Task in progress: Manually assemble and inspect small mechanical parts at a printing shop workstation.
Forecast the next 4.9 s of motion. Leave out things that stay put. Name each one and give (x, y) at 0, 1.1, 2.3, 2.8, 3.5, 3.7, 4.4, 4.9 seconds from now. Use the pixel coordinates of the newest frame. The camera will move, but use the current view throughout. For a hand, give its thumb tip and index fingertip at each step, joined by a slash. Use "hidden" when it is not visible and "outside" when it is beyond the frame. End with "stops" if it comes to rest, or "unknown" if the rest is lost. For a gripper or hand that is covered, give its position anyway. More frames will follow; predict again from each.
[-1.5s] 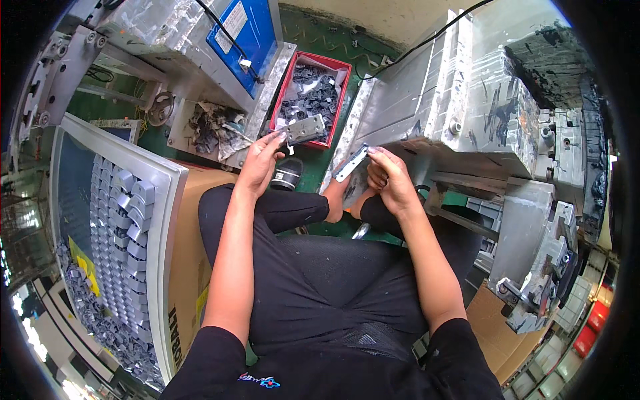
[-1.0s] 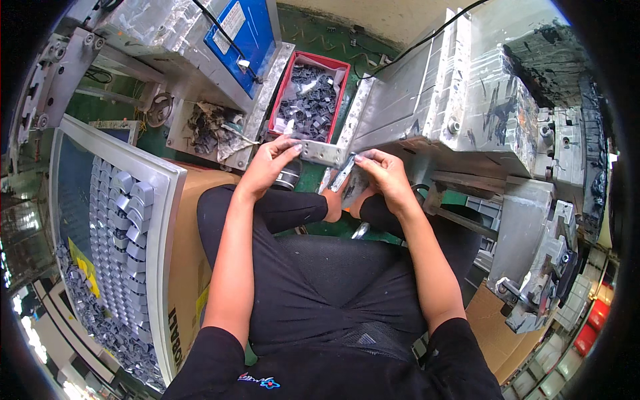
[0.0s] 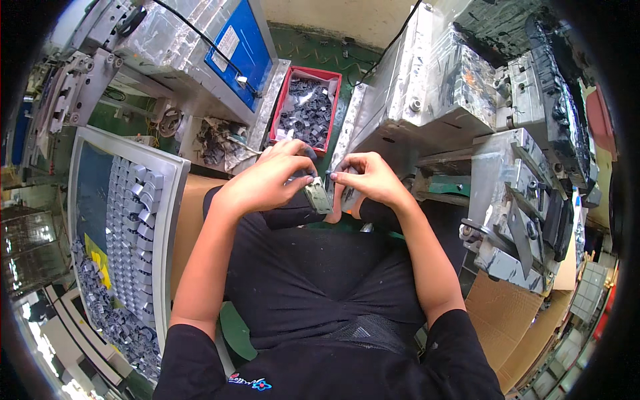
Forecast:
metal blade holder block: (317, 195) (330, 197) (323, 169) (299, 177) (294, 174) (292, 171) (297, 179) (290, 211)
left hand: (307, 183)/(310, 172) (317, 183)/(312, 172) (315, 167)/(324, 162) (301, 171)/(328, 165) (303, 167)/(328, 162) (303, 171)/(326, 167) (298, 184)/(332, 180) (254, 205)/(298, 181)
right hand: (336, 175)/(340, 177) (332, 181)/(331, 183) (336, 183)/(330, 164) (325, 196)/(327, 168) (297, 195)/(293, 165) (305, 193)/(301, 153) (309, 203)/(307, 165) (316, 237)/(307, 201)

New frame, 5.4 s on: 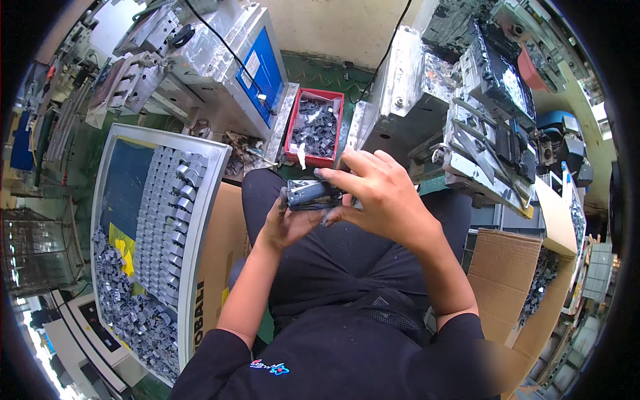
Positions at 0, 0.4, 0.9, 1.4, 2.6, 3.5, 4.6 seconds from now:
metal blade holder block: (312, 194) (301, 193) (306, 187) (301, 187) (306, 184) stops
long thin steel blade: (476, 152) (476, 152) (476, 152) (476, 152) (476, 164) stops
right hand: (339, 212)/(327, 174) (371, 236)/(370, 197) (499, 168)/(498, 140) (497, 212)/(514, 182) (472, 196)/(488, 176) (468, 200)/(484, 183) (555, 282)/(541, 213)

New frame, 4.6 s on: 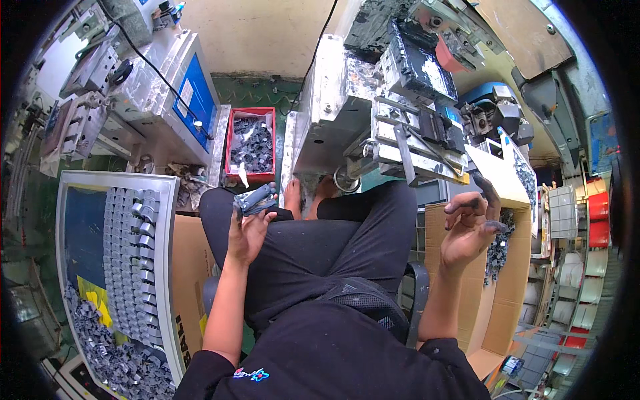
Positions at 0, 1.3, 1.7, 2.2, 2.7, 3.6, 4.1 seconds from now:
metal blade holder block: (256, 199) (224, 240) (209, 239) (206, 239) (211, 249) (220, 266) (214, 258)
slim metal spatula: (205, 181) (205, 181) (206, 183) (198, 194) (202, 189) (211, 181) (210, 202)
ink-stained rag: hidden (204, 195) (204, 195) (198, 206) (213, 205) (216, 212) (216, 212)
left hand: (232, 204)/(262, 186) (228, 217)/(237, 202) (221, 225)/(230, 218) (218, 230)/(224, 213) (223, 237)/(229, 233) (224, 246)/(244, 226) (223, 244)/(226, 243)
right hand: (502, 227)/(475, 176) (221, 179)/(223, 175) (215, 192)/(215, 185) (208, 199)/(208, 200) (215, 185)/(217, 191) (211, 188)/(216, 190) (216, 186)/(216, 191)

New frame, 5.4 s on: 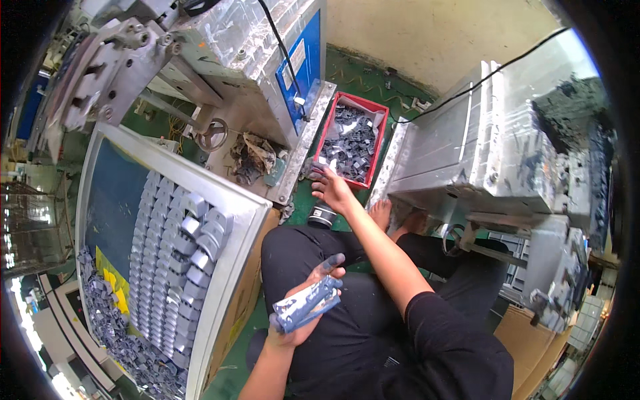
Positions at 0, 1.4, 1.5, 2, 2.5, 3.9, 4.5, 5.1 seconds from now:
metal blade holder block: (307, 304) (295, 315) (296, 319) (300, 305) (318, 276) (393, 231) (398, 236) (398, 234)
long thin steel blade: hidden hidden hidden hidden (537, 242) (529, 300) (501, 310) (505, 312)
left hand: (267, 307)/(335, 266) (319, 299)/(327, 280) (318, 300)/(323, 273) (304, 277)/(323, 258) (283, 301)/(325, 250) (369, 236)/(399, 223) (374, 236)/(404, 224) (372, 234)/(404, 222)
right hand: (325, 166)/(314, 164) (270, 159)/(272, 153) (266, 157)/(266, 151) (270, 161)/(271, 142) (368, 214)/(370, 202) (555, 346)/(556, 340) (527, 354)/(527, 348) (519, 360)/(529, 347)

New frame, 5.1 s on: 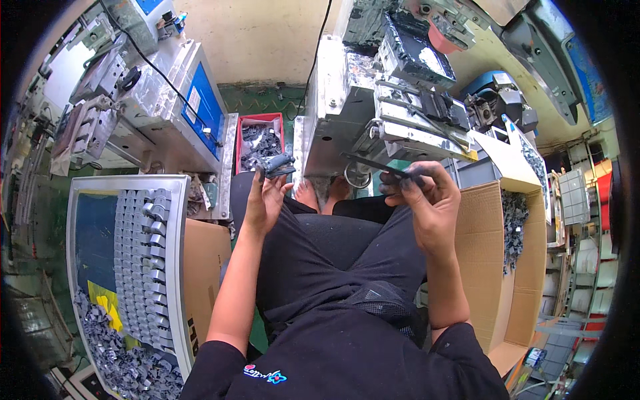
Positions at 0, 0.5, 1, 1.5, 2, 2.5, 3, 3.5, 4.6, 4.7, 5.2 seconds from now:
metal blade holder block: (275, 165) (275, 166) (277, 166) (277, 165) (279, 164) (282, 167) (278, 174) (281, 184) (294, 185) (293, 184) (293, 203)
long thin steel blade: (378, 166) (391, 148) (406, 132) (407, 130) (406, 130) (414, 132) (455, 174) (375, 206) (377, 194) (378, 193) (401, 193)
left hand: (254, 169)/(279, 158) (253, 167)/(280, 164) (257, 168)/(282, 160) (254, 168)/(283, 159) (259, 167)/(284, 161) (258, 170)/(285, 162) (247, 179)/(293, 164) (252, 185)/(296, 166) (268, 186)/(299, 169) (268, 186)/(299, 170) (257, 199)/(312, 187)
right hand: (407, 179)/(409, 165) (410, 185)/(413, 175) (432, 161)/(430, 150) (435, 159)/(433, 147) (437, 176)/(434, 171) (430, 155)/(419, 153) (464, 185)/(467, 174) (398, 199)/(394, 191) (382, 203)/(381, 191) (384, 202)/(384, 191) (404, 207)/(407, 193)

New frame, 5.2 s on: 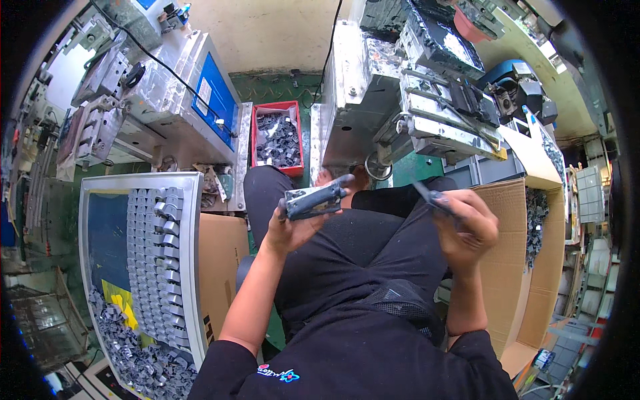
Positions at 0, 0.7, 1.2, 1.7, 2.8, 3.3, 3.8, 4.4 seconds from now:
metal blade holder block: (312, 201) (304, 206) (302, 207) (317, 211) (324, 211) (325, 216) stops
long thin steel blade: (430, 197) (454, 120) (452, 116) stops
left hand: (274, 199)/(332, 183) (264, 202)/(339, 194) (266, 205)/(333, 184) (283, 213)/(329, 193) (296, 210)/(333, 184) (301, 213)/(336, 191) (302, 210)/(336, 192) (299, 221)/(336, 193)
right hand: (432, 210)/(437, 197) (460, 154)/(465, 134) (466, 149)/(472, 130) (353, 227)/(339, 201) (343, 219)/(333, 195) (338, 229)/(327, 203) (338, 230)/(329, 206) (337, 236)/(325, 205)

